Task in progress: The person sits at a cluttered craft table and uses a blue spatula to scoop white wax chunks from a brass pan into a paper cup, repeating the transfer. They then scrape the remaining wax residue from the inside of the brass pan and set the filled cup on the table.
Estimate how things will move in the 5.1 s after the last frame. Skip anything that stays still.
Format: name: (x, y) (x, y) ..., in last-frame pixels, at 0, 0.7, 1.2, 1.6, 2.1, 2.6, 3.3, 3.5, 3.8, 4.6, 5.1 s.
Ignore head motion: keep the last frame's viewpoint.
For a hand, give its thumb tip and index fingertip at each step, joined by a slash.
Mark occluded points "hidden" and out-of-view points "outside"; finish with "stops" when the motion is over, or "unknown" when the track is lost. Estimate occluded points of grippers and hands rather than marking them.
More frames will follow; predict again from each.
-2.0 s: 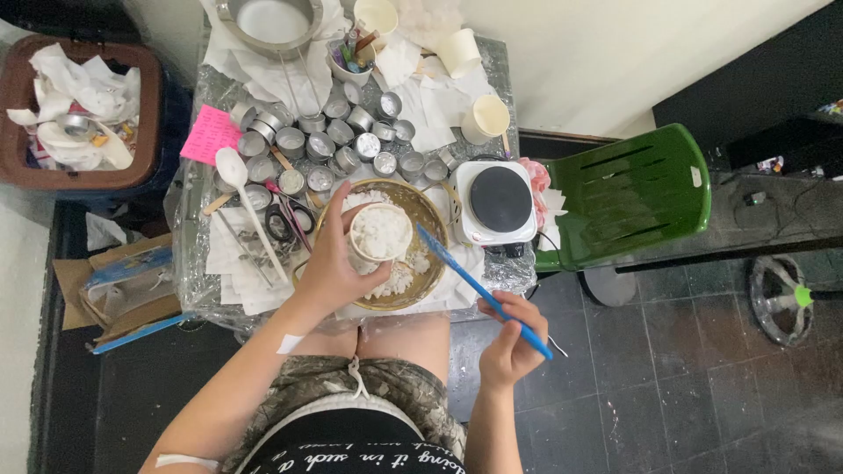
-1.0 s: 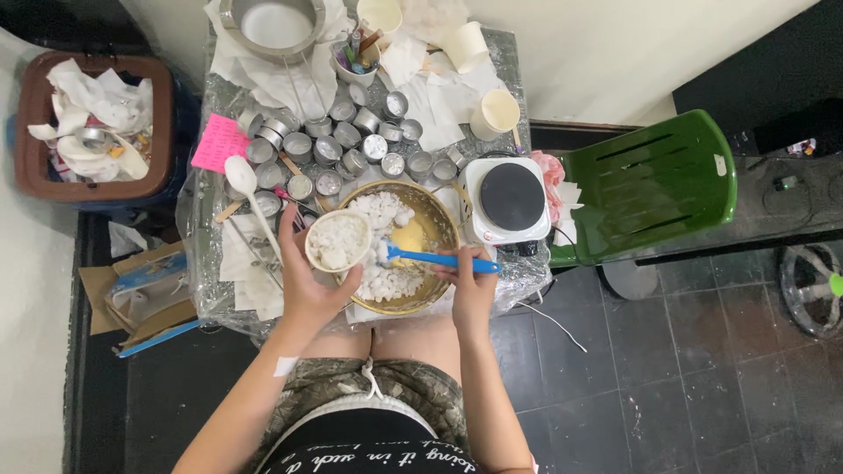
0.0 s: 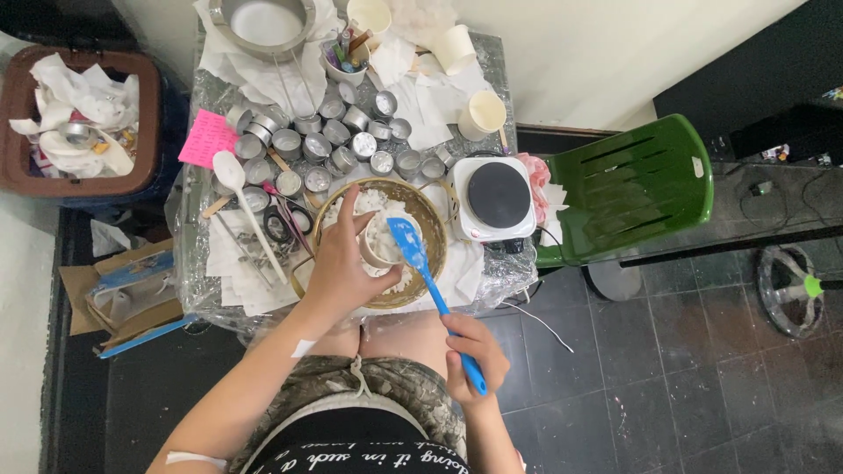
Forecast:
blue spatula: (437, 300) (475, 274) (495, 284) (478, 306) (493, 311) (491, 313) (481, 267) (492, 282) (490, 274) (455, 258) (445, 267)
white paper cup: (383, 242) (393, 250) (390, 243) (389, 236) (382, 238) (381, 236) (389, 246) (385, 241) (385, 213) (468, 82) (454, 90)
left hand: (400, 269)/(352, 186) (394, 278)/(374, 193) (393, 277)/(359, 188) (398, 270)/(355, 182) (394, 267)/(348, 182) (395, 265)/(348, 183) (386, 280)/(376, 186) (386, 274)/(371, 183) (391, 249)/(368, 152) (458, 124)/(465, 62) (474, 81)/(459, 42)
right hand: (449, 346)/(453, 337) (510, 301)/(506, 293) (539, 315)/(533, 306) (522, 341)/(518, 331) (549, 337)/(538, 328) (543, 343)/(535, 330) (522, 290)/(517, 283) (532, 293)/(523, 289) (529, 284)/(522, 280) (488, 265)/(483, 263) (476, 272)/(470, 270)

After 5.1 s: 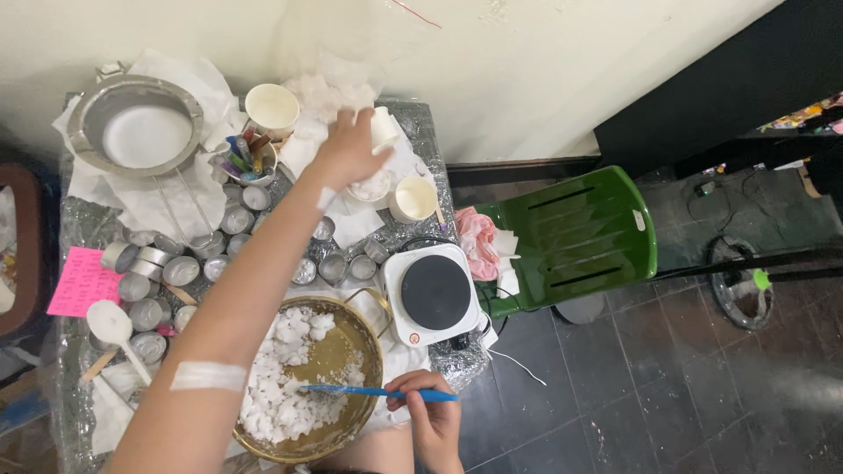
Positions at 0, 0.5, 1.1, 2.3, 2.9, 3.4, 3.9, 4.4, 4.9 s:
blue spatula: (375, 391) (374, 391) (380, 401) (413, 376) (368, 325) (418, 363) (426, 390) (379, 390) (412, 380)
white paper cup: (382, 128) (387, 133) (387, 110) (237, 418) (243, 411) (281, 396) (275, 393) (242, 411) (276, 415)
left hand: (390, 154)/(368, 110) (370, 129)/(374, 124) (368, 106)/(368, 105) (276, 434)/(187, 375) (273, 425)/(148, 406) (299, 429)/(231, 374) (298, 422)/(217, 375) (279, 438)/(184, 402) (301, 446)/(222, 391)
right hand: (411, 392)/(405, 389) (406, 390)/(402, 389) (413, 400)/(406, 400) (444, 376)/(439, 371) (395, 309)/(388, 310) (474, 369)/(462, 363) (469, 395)/(466, 385) (399, 370)/(396, 377) (467, 381)/(458, 385)

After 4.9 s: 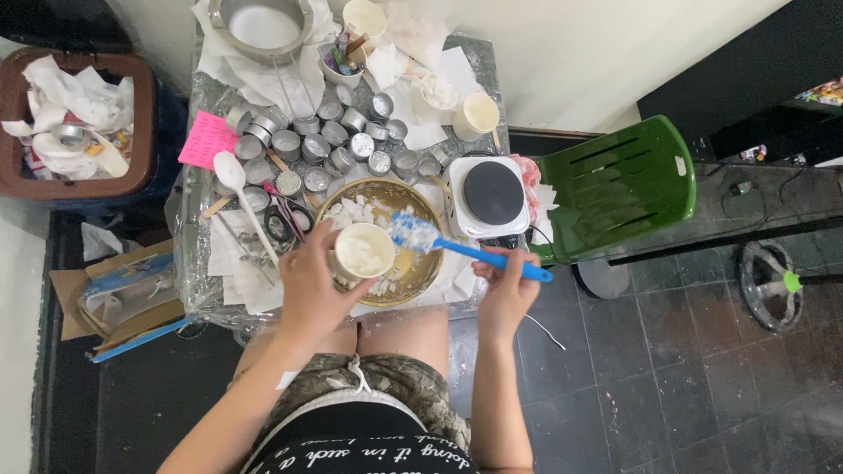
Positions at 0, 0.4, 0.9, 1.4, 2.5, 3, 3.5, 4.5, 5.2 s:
blue spatula: (469, 252) (467, 260) (446, 271) (451, 262) (420, 272) (470, 259) (483, 262) (456, 254) (474, 237)
white paper cup: (362, 253) (390, 240) (347, 241) (338, 241) (351, 237) (361, 252) (380, 243) (345, 240) (345, 232)
left hand: (377, 283)/(329, 220) (401, 271)/(359, 207) (368, 270)/(307, 217) (360, 271)/(296, 217) (371, 266)/(312, 206) (371, 285)/(329, 217) (388, 275)/(349, 203) (358, 275)/(313, 204) (364, 265)/(309, 204)
right hand: (517, 253)/(507, 259) (494, 279)/(501, 270) (475, 248)/(471, 260) (492, 263)/(482, 269) (444, 261)/(441, 269) (515, 264)/(503, 265) (522, 283)/(519, 278) (499, 263)/(487, 262) (511, 236)/(506, 237)

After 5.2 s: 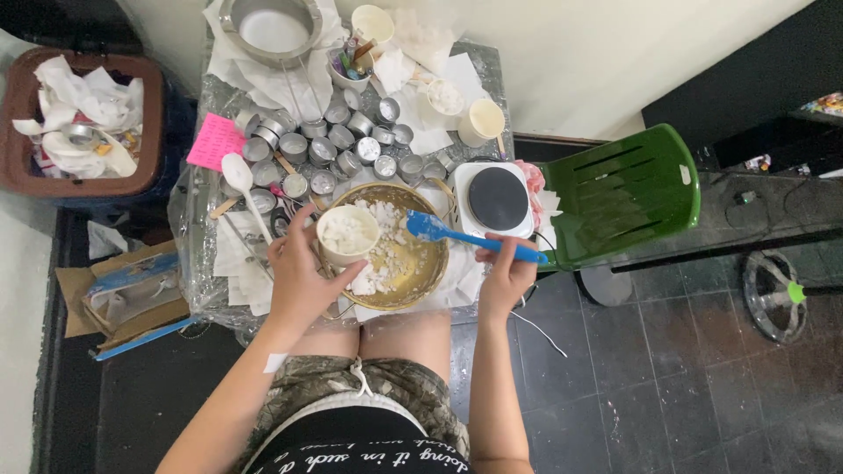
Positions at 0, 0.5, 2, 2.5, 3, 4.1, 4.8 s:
blue spatula: (474, 240) (417, 225) (413, 297) (461, 270) (453, 278) (445, 275) (478, 255)
white paper cup: (346, 233) (334, 228) (352, 250) (345, 248) (379, 245) (332, 230) (366, 238)
left hand: (365, 266)/(311, 205) (358, 256)/(288, 205) (376, 279)/(311, 228) (355, 280)/(305, 219) (387, 279)/(347, 212) (352, 258)/(289, 206) (377, 269)/(327, 207)
right hand: (512, 239)/(507, 240) (439, 204)/(431, 210) (440, 290)/(439, 301) (501, 277)/(495, 285) (472, 302)/(482, 295) (479, 286)/(475, 295) (508, 258)/(510, 262)

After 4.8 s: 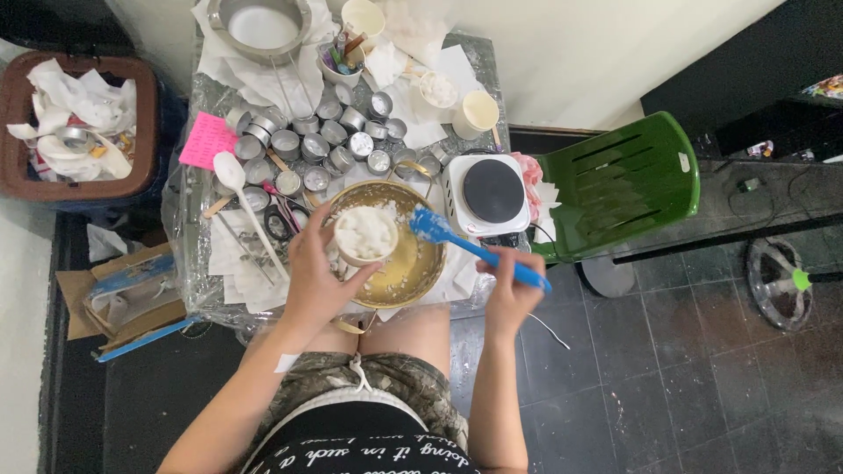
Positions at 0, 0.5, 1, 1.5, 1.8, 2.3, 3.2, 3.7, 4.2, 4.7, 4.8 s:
blue spatula: (478, 252) (416, 234) (471, 232) (497, 246) (467, 261) (415, 278) (493, 266) (410, 296) (437, 277) (430, 283) (426, 282)
white paper cup: (365, 236) (334, 219) (356, 228) (392, 227) (358, 218) (353, 218) (384, 226) (355, 215) (318, 207) (389, 229) (388, 228)
left hand: (376, 266)/(325, 205) (361, 248)/(293, 198) (368, 260)/(318, 198) (400, 258)/(358, 193) (373, 247)/(320, 192) (370, 249)/(313, 200) (390, 257)/(351, 193) (372, 241)/(313, 192) (340, 237)/(276, 183) (396, 260)/(357, 194) (395, 259)/(356, 191)
right hand: (509, 254)/(511, 257) (431, 219)/(431, 226) (510, 225)/(507, 234) (525, 254)/(532, 256) (493, 252)/(491, 258) (441, 277)/(441, 286) (518, 284)/(524, 287) (431, 291)/(432, 301) (472, 288)/(470, 295) (428, 312)/(443, 317) (421, 318)/(438, 320)

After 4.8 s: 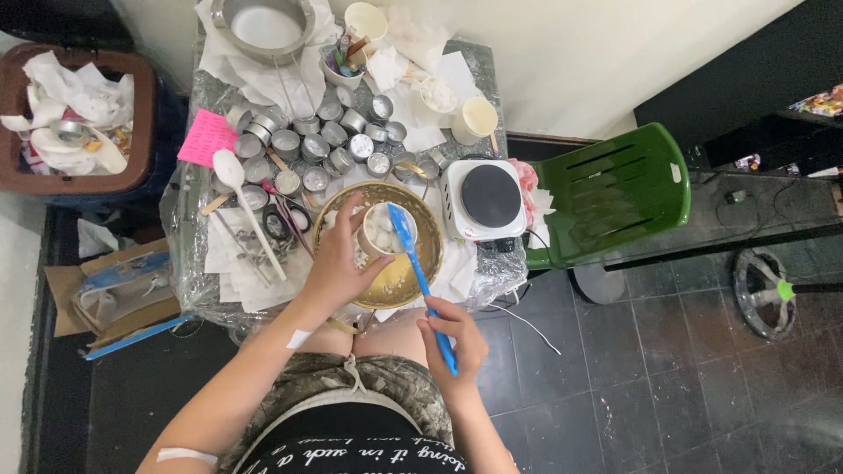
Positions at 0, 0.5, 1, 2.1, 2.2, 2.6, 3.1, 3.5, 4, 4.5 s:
blue spatula: (423, 283) (481, 270) (409, 221) (470, 240) (457, 253) (466, 281) (436, 273) (434, 272) (434, 272) (434, 258)
white paper cup: (386, 230) (367, 225) (348, 205) (376, 233) (377, 233) (374, 239) (370, 239) (364, 240) (358, 234) (339, 221)
left hand: (392, 261)/(355, 193) (372, 253)/(330, 186) (360, 236)/(309, 174) (379, 265)/(338, 198) (382, 265)/(340, 197) (381, 271)/(337, 197) (376, 268)/(319, 189) (375, 270)/(310, 187) (386, 255)/(300, 174) (363, 239)/(265, 183)
right hand: (418, 319)/(434, 321) (516, 282)/(513, 286) (425, 203)/(428, 209) (505, 235)/(522, 237) (473, 261)/(497, 263) (476, 298)/(496, 302) (466, 273)/(464, 276) (439, 308)/(478, 283) (422, 293)/(446, 244) (460, 255)/(456, 257)

